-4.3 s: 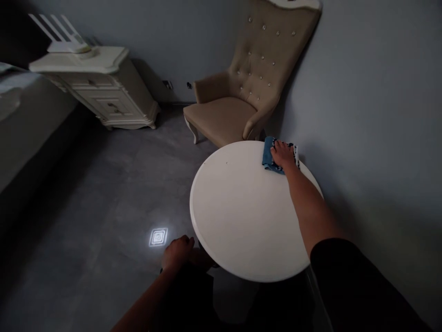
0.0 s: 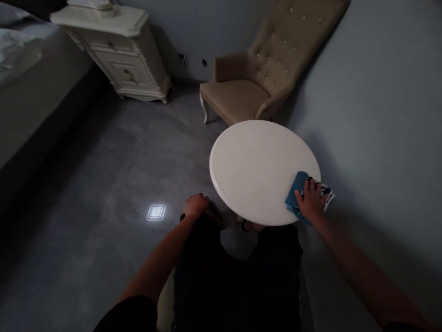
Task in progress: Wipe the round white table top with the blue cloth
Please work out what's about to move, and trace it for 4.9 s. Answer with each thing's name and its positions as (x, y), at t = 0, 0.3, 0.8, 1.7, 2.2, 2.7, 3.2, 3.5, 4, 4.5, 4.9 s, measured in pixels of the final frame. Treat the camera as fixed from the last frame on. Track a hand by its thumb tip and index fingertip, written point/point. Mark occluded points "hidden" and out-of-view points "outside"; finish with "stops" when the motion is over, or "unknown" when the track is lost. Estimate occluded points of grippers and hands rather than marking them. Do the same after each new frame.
blue patterned cloth: (309, 197) (258, 190) (225, 178) (295, 182) (222, 165) (273, 164) (305, 170) (248, 161) (230, 152) (306, 161) (291, 155)
right hand: (297, 191)/(306, 180) (242, 187)/(250, 172) (207, 180)/(213, 163) (283, 174)/(293, 166) (203, 165)/(211, 151) (260, 160)/(265, 149) (295, 159)/(306, 157) (234, 157)/(243, 146) (215, 151)/(220, 139) (297, 151)/(304, 147) (281, 146)/(291, 142)

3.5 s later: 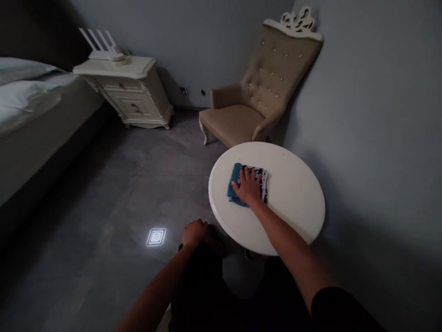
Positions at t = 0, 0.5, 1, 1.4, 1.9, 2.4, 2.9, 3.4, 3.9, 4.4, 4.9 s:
blue patterned cloth: (248, 184) (229, 176) (308, 180) (291, 175) (227, 166) (284, 163) (307, 171) (232, 156) (260, 149) (305, 166) (272, 151)
right hand: (233, 182)/(242, 169) (214, 176)/(219, 164) (297, 171)/(303, 166) (280, 166)/(290, 162) (211, 163)/(216, 153) (273, 157)/(279, 151) (299, 159)/(310, 159) (218, 153)/(224, 145) (248, 143)/(252, 138) (299, 154)/(304, 154) (261, 144)/(269, 141)

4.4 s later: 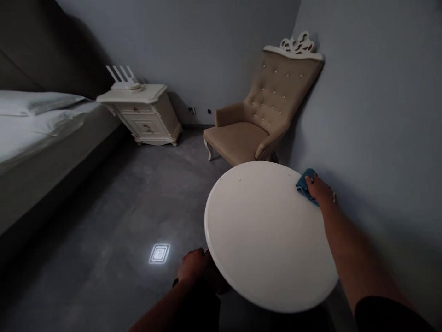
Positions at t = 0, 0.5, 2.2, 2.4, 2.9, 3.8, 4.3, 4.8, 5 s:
blue patterned cloth: (315, 189) (276, 172) (228, 265) (232, 279) (229, 189) (253, 284) (244, 206) (246, 179) (252, 203)
left hand: (207, 252)/(204, 260) (203, 252)/(202, 259) (206, 264)/(201, 260) (204, 264)/(199, 262) (203, 256)/(198, 259) (207, 263)/(202, 260) (204, 255)/(201, 260) (202, 252)/(199, 258) (207, 256)/(200, 256)
right hand: (307, 176)/(313, 175) (264, 164)/(273, 161) (204, 273)/(211, 243) (207, 290)/(213, 256) (215, 188)/(223, 176) (232, 287)/(236, 255) (228, 206)/(234, 191) (233, 175)/(240, 167) (237, 202)/(243, 189)

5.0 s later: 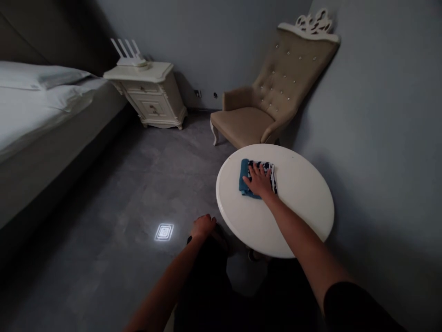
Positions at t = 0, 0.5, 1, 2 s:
blue patterned cloth: (258, 178) (271, 229) (272, 231) (263, 151)
right hand: (244, 176)/(250, 166) (253, 229)/(259, 210) (254, 232)/(260, 212) (252, 145)/(257, 141)

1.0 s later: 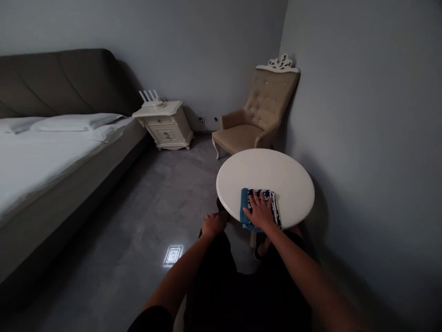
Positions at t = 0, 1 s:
blue patterned cloth: (260, 207) (253, 153)
left hand: (225, 225)/(221, 219) (226, 214)/(226, 215)
right hand: (244, 208)/(250, 196) (243, 149)/(248, 146)

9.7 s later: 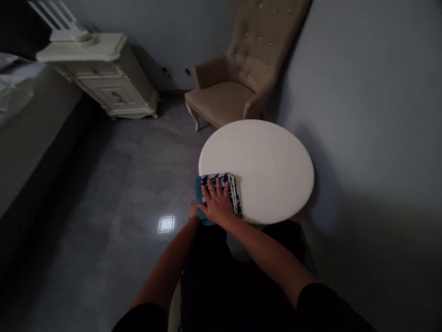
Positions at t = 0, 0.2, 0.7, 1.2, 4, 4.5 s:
blue patterned cloth: (218, 196) (236, 205) (299, 204) (215, 193) (213, 173) (244, 165)
right hand: (200, 205)/(203, 186) (219, 215)/(221, 194) (288, 205)/(294, 188) (198, 201)/(201, 183) (197, 176)/(203, 161) (232, 164)/(236, 153)

